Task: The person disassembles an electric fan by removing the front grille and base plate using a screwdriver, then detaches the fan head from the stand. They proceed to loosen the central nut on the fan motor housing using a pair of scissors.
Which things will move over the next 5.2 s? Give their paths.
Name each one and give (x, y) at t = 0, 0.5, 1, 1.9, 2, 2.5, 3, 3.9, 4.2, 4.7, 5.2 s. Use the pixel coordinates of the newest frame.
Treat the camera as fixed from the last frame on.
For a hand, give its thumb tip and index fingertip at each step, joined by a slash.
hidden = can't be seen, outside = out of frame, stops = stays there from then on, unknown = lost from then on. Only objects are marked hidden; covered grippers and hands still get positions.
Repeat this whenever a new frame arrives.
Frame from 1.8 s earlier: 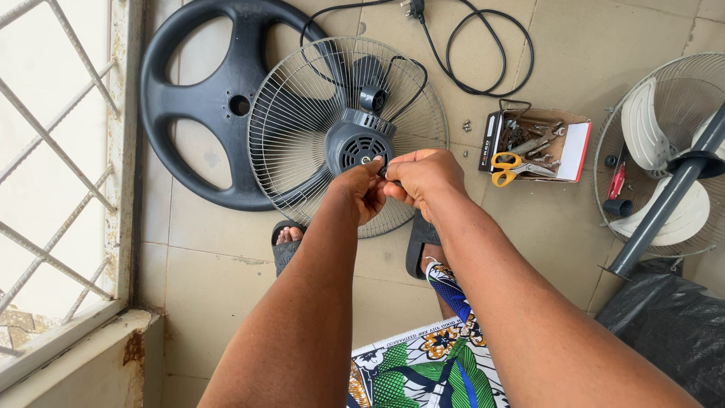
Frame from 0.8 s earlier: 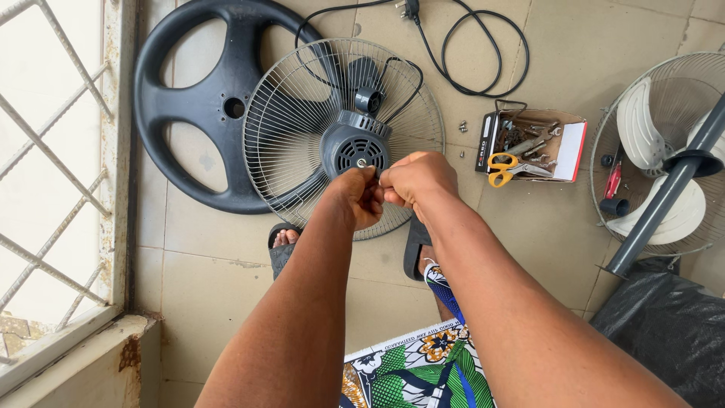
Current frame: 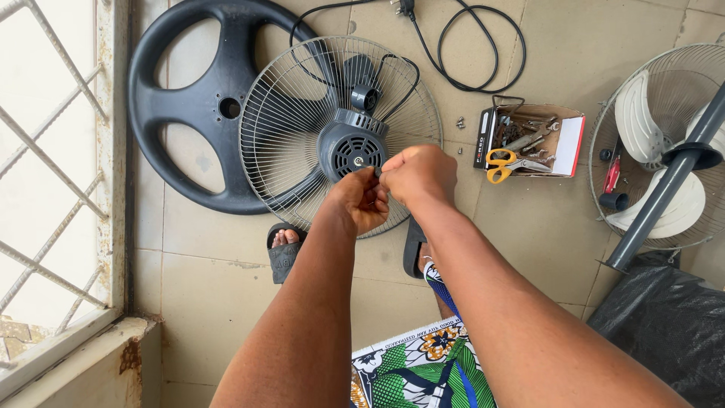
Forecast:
small black knob with metal screw: (376, 176) (376, 177) (375, 177) (376, 179) (377, 178) (376, 176) (372, 177) (366, 178) stops
left hand: (369, 167)/(379, 178) (368, 161)/(370, 174) (372, 159)/(369, 176) (373, 161)/(372, 177) (374, 160)/(371, 177) (374, 157)/(370, 174) (371, 160)/(368, 175) (369, 158)/(375, 169) (358, 156)/(374, 166) (368, 147)/(367, 173) (370, 157)/(367, 169)
right hand: (388, 180)/(388, 172) (377, 166)/(373, 172) (382, 174)/(373, 181) (382, 174)/(374, 180) (383, 174)/(373, 179) (381, 170)/(377, 172) (380, 179)/(384, 159) (372, 173)/(373, 172) (359, 162)/(361, 168) (363, 165)/(365, 168) (365, 167)/(367, 172)

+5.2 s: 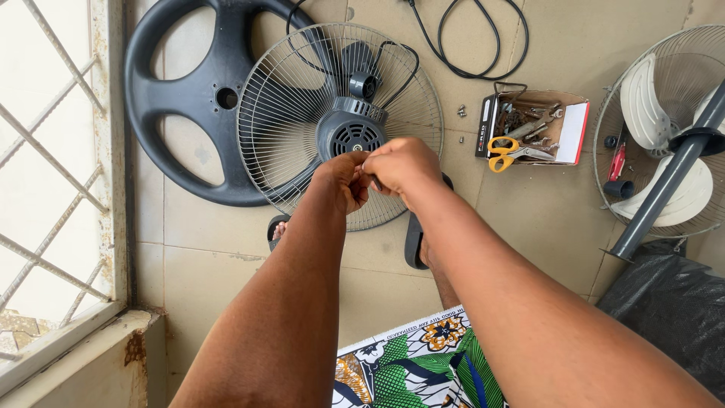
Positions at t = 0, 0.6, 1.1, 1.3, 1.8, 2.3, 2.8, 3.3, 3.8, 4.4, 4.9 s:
small black knob with metal screw: (364, 172) (365, 175) (367, 178) (372, 182) (371, 180) (369, 175) (371, 175) (371, 156) stops
left hand: (370, 151)/(367, 164) (362, 154)/(373, 167) (368, 145)/(372, 162) (361, 155)/(372, 166) (359, 154)/(371, 165) (362, 153)/(374, 162) (362, 153)/(374, 165) (370, 139)/(370, 162) (363, 146)/(374, 158) (373, 137)/(378, 151) (370, 139)/(369, 158)
right hand: (365, 161)/(367, 166) (379, 167)/(383, 166) (372, 168)/(371, 171) (371, 170)/(371, 168) (372, 168)/(371, 168) (373, 167)/(372, 166) (377, 168)/(374, 168) (380, 160)/(378, 150) (380, 155)/(373, 140) (371, 163)/(377, 152) (377, 150)/(371, 152)

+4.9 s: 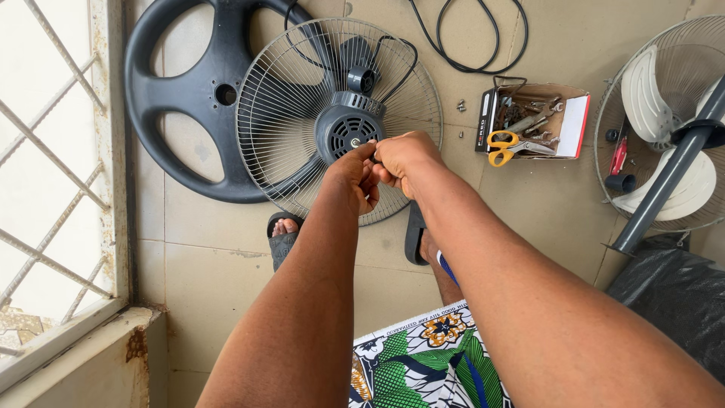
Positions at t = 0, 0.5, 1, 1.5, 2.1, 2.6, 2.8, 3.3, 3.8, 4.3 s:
left hand: (373, 140)/(373, 159) (372, 138)/(371, 159) (365, 142)/(374, 153) (370, 143)/(375, 161) (372, 151)/(387, 163) (381, 142)/(372, 170) (364, 141)/(368, 159) (365, 146)/(379, 156) (384, 138)/(374, 158) (368, 139)/(381, 149)
right hand: (380, 151)/(375, 153) (373, 158)/(373, 149) (381, 151)/(378, 154) (381, 156)/(377, 152) (391, 157)/(389, 156) (380, 158)/(375, 162) (374, 157)/(373, 149) (382, 153)/(379, 165) (383, 159)/(392, 168) (390, 140)/(392, 155)

